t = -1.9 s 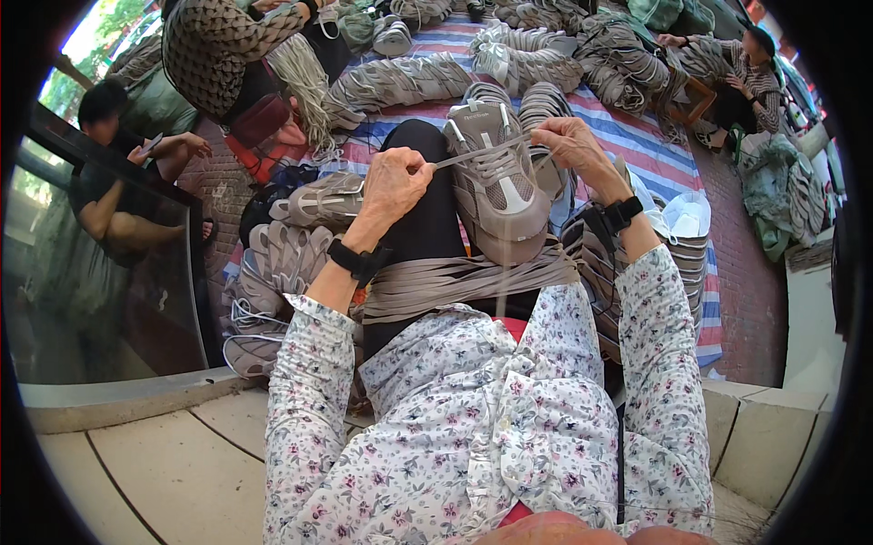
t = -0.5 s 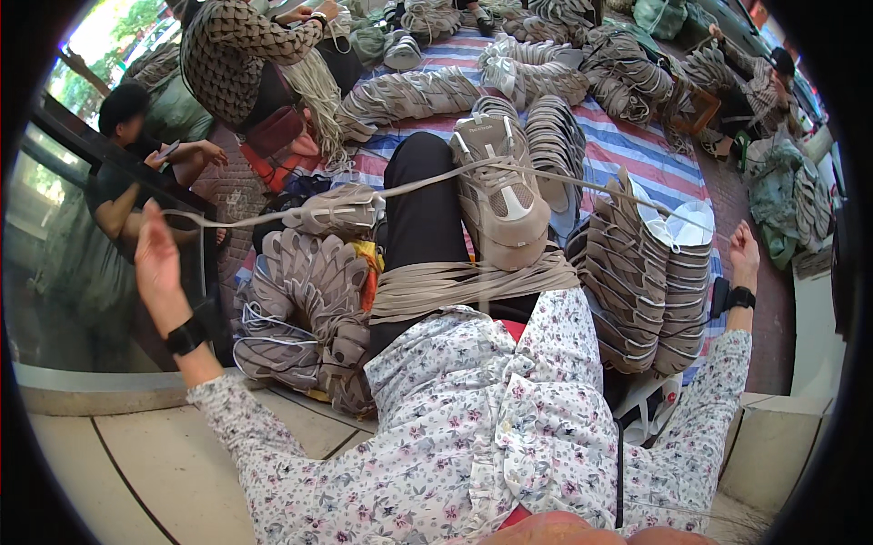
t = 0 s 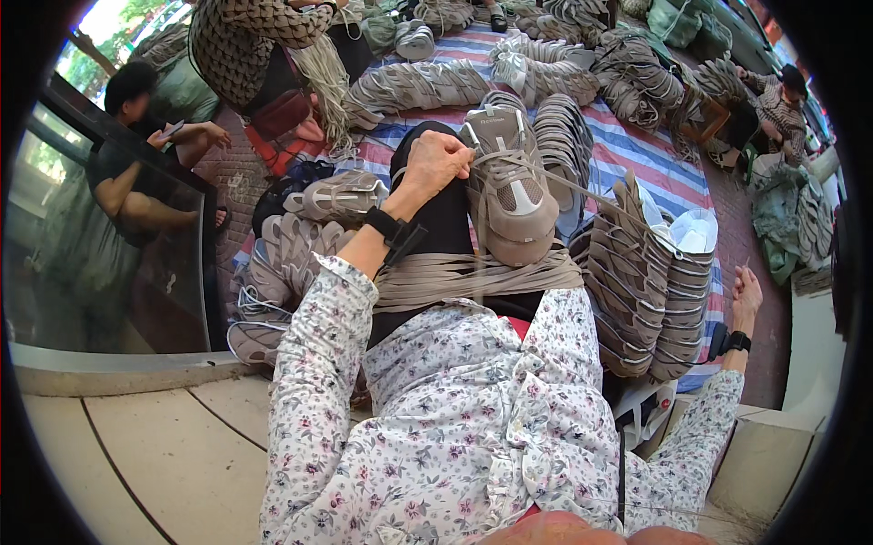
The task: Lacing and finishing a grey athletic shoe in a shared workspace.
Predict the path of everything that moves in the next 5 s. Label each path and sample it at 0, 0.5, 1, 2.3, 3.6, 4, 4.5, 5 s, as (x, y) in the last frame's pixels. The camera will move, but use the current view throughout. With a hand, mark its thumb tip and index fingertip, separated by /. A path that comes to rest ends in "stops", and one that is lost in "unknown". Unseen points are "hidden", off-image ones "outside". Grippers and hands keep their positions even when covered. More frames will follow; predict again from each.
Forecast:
flat grey shoelace: (501, 162) (501, 162) (503, 162) (504, 171) (481, 174) (512, 155) (517, 165) (517, 170)
left hand: (472, 152)/(469, 160) (472, 162)/(465, 171) (475, 156)/(466, 167) (477, 160)/(473, 168) (470, 152)/(471, 161) (496, 131)/(499, 138) (515, 144)/(517, 138) (514, 149)/(516, 145)
right hand: (744, 265)/(741, 263) (633, 198)/(629, 198) (539, 146)/(540, 151) (501, 156)/(493, 147) (490, 158)/(485, 148) (598, 100)/(600, 107) (541, 145)/(541, 146) (533, 151)/(532, 154)

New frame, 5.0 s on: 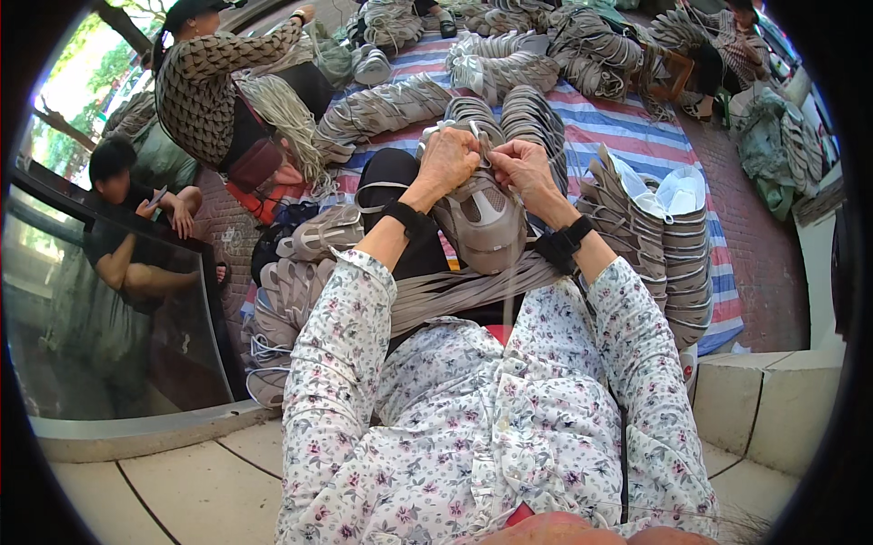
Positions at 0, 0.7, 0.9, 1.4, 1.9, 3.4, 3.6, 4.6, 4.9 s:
flat grey shoelace: (480, 174) (469, 161) (459, 166) (458, 168) (461, 164) (463, 166) (480, 162) (465, 167) (465, 167)
left hand: (473, 155)/(474, 150) (305, 161)/(307, 164) (260, 210)/(261, 212) (262, 223)/(263, 222) (190, 285)/(192, 285) (433, 187)/(432, 188) (441, 177)/(442, 174) (430, 158)/(424, 162) (435, 161)/(429, 164)
right hand: (491, 152)/(492, 155) (554, 129)/(556, 126) (488, 155)/(490, 147) (480, 155)/(480, 155) (488, 152)/(485, 150) (565, 66)/(547, 68) (663, 28)/(653, 22) (479, 151)/(482, 147) (485, 157)/(494, 154)

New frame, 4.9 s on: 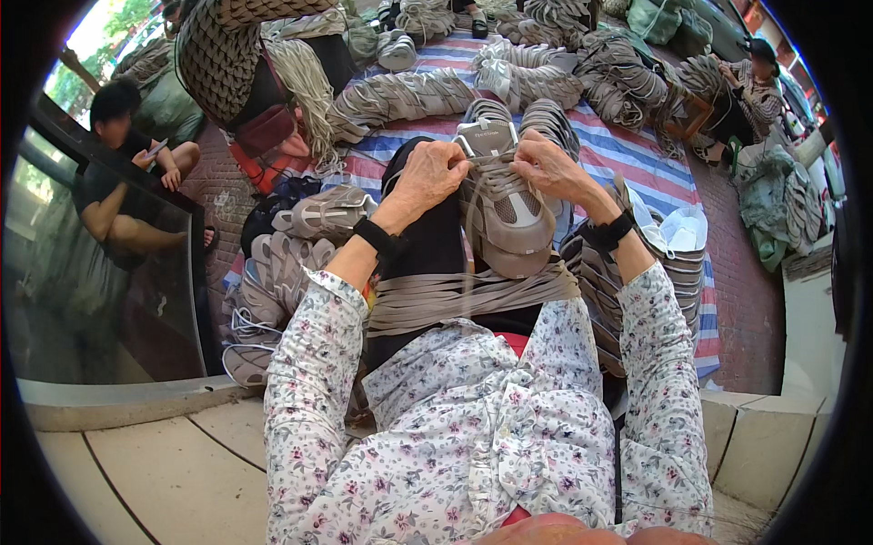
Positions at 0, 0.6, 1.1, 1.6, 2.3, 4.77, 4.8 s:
left hand: (467, 160)/(458, 162) (421, 150)/(418, 162) (471, 136)/(471, 147) (488, 155)/(484, 149) (233, 93)/(235, 80) (421, 188)/(435, 194) (432, 183)/(446, 191)
right hand: (515, 166)/(524, 165) (527, 152)/(523, 152) (537, 119)/(518, 113) (757, 172)/(748, 156) (738, 200)/(734, 196) (421, 291)/(409, 283) (407, 335)/(394, 329)

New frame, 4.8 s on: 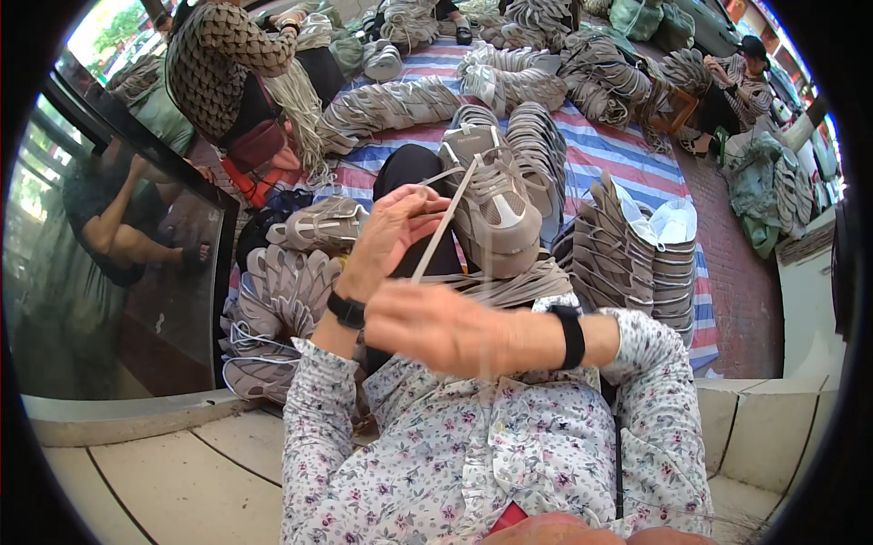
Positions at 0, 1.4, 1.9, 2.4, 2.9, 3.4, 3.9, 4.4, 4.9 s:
grey athletic shoe upper: (491, 192) (491, 192) (491, 192) (494, 194) (494, 194) (497, 202) (501, 208) (493, 196) (486, 192)
flat grey shoelace: (476, 173) (490, 174) (488, 174) (492, 176) (490, 175) (486, 182) (488, 190) (486, 170) (478, 186)
left hand: (422, 189)/(436, 196) (455, 165)/(460, 174) (462, 166)/(461, 177) (474, 153)/(467, 160) (466, 149)/(460, 154) (466, 173)/(469, 172) (470, 174)/(463, 171) (462, 172)/(458, 170) (312, 152)/(323, 160)
right hand: (405, 337)/(391, 331) (400, 407)/(401, 395) (416, 453)/(399, 446) (414, 423)/(410, 409) (454, 288)/(433, 282) (500, 157)/(497, 154) (490, 161)/(487, 159) (534, 148)/(524, 137) (681, 166)/(678, 163)

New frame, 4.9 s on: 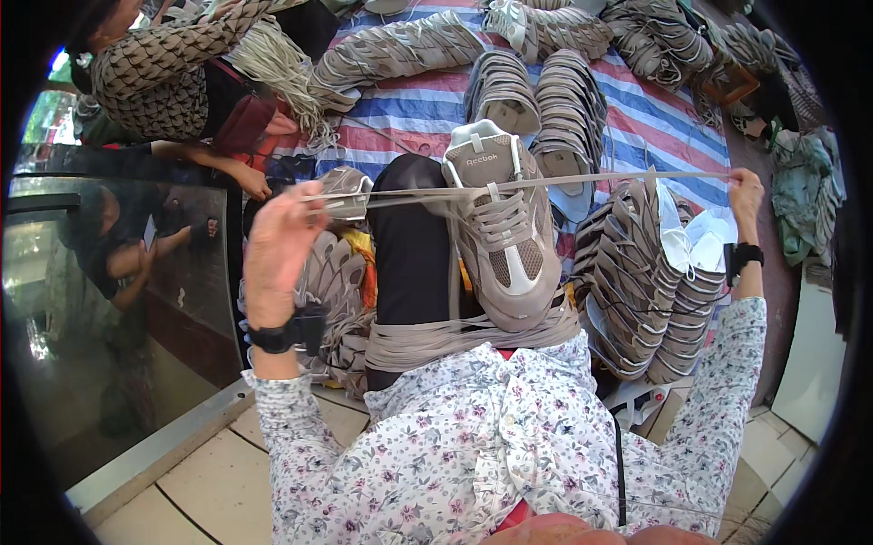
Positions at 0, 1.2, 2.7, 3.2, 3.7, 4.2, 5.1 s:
left hand: (284, 195)/(300, 201) (450, 196)/(444, 208) (104, 381)/(99, 356) (341, 208)/(345, 182) (439, 215)/(437, 213) (438, 198)/(438, 207) (461, 196)/(460, 204)
right hand: (738, 177)/(735, 170) (521, 197)/(525, 187) (726, 194)/(723, 185) (631, 188)/(625, 186) (533, 176)/(526, 173) (528, 175)/(520, 171) (487, 188)/(480, 179)

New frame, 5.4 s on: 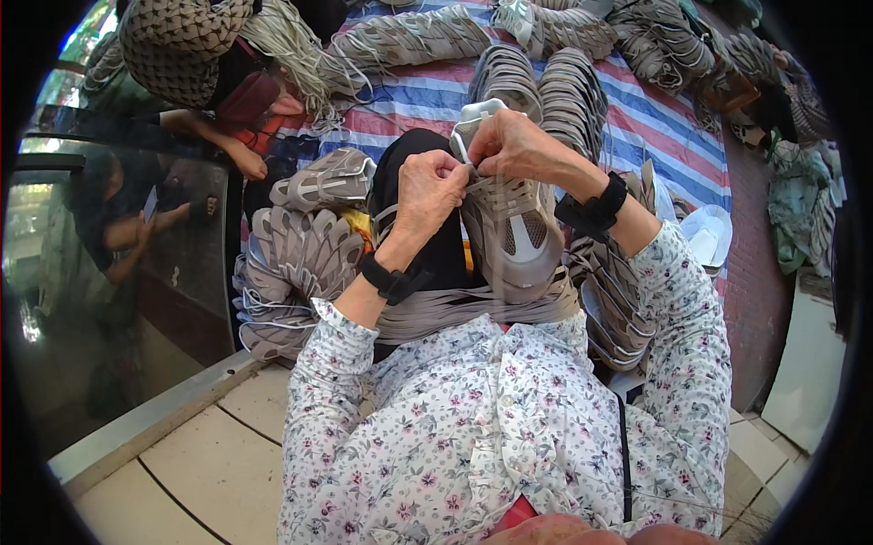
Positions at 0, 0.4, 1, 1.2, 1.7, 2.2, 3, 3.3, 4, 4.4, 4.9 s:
grey athletic shoe upper: (511, 207) (508, 206) (510, 206) (505, 208) (503, 211) (498, 212) (488, 216) (484, 212) (503, 209) stops
flat grey shoelace: (499, 188) (477, 189) (500, 172) (495, 175) (498, 175) (511, 174) (500, 177) (484, 170) (488, 168) (485, 170) (458, 149)
left hand: (467, 167)/(466, 178) (462, 166)/(461, 178) (478, 176)/(470, 172) (462, 191)/(455, 191) (466, 171)/(472, 165) (502, 150)/(510, 146) (487, 149)/(488, 146) (433, 135)/(435, 131) (173, 195)/(173, 190) (156, 153)/(159, 150) (82, 211)/(89, 153)
right hand: (484, 170)/(478, 162) (482, 168)/(474, 163) (548, 83)/(535, 89) (563, 73)/(558, 81) unknown

